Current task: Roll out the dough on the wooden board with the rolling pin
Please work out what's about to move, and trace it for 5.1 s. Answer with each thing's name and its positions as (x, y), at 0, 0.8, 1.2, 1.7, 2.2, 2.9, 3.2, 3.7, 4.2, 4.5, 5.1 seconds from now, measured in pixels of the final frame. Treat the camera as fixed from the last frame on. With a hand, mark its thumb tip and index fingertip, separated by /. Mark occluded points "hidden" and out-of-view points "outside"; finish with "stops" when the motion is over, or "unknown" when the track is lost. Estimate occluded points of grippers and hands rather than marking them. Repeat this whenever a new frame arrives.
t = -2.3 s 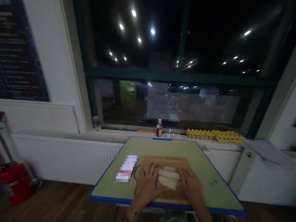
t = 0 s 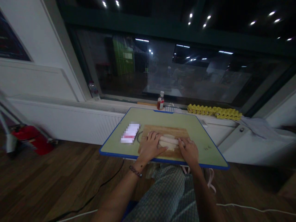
left hand: (166, 147)/(163, 136) (165, 147)/(162, 136) (166, 148)/(162, 136) (165, 147)/(163, 136) (165, 147)/(162, 136) (164, 134)/(163, 134) (164, 135)/(164, 133) (170, 132)/(170, 128) (167, 130)/(166, 126) (167, 131)/(165, 126) (163, 133)/(165, 127)
right hand: (180, 141)/(179, 140) (180, 141)/(179, 139) (180, 141)/(179, 139) (174, 149)/(181, 134) (175, 147)/(179, 135) (173, 132)/(174, 131) (174, 131)/(175, 130) (171, 135)/(169, 131) (170, 135)/(168, 132) (169, 135)/(167, 131) (167, 136)/(168, 132)

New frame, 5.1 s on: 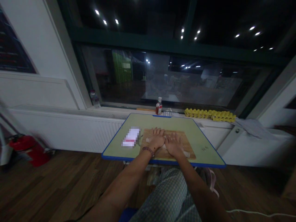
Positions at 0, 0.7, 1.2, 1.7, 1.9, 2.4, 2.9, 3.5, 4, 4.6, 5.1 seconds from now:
wooden rolling pin: (167, 147) (167, 143) (166, 141) (167, 141) (166, 141) (166, 140) (166, 138) stops
left hand: (163, 137)/(164, 131) (162, 128)/(161, 124) (163, 126)/(162, 123) (162, 125)/(162, 123) (163, 126)/(164, 123) (167, 128)/(167, 127) (166, 127)/(164, 124) (165, 123)/(163, 122) (166, 123)/(163, 122) (166, 126)/(163, 124) (166, 126)/(163, 125)
right hand: (166, 140)/(167, 135) (167, 129)/(169, 126) (164, 128)/(164, 126) (167, 131)/(169, 129) (169, 129)/(171, 130) (169, 129)/(172, 132) unknown

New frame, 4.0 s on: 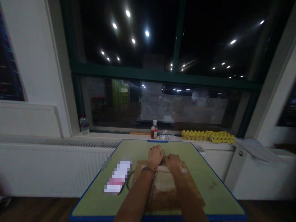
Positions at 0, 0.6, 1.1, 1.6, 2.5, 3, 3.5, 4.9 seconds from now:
left hand: (164, 151)/(161, 149) (164, 154)/(161, 152) (164, 155)/(161, 153) stops

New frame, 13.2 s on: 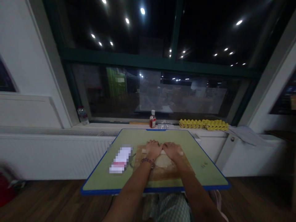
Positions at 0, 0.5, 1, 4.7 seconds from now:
left hand: (162, 147)/(159, 145) (163, 150)/(161, 145) (164, 156)/(162, 151) (158, 153)/(161, 157)

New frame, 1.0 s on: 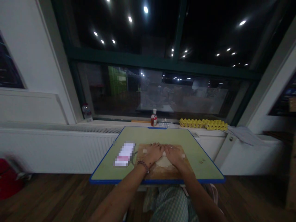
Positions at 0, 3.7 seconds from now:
flat pale dough: (163, 160) (161, 152)
left hand: (164, 152)/(163, 148) (159, 148)/(162, 153)

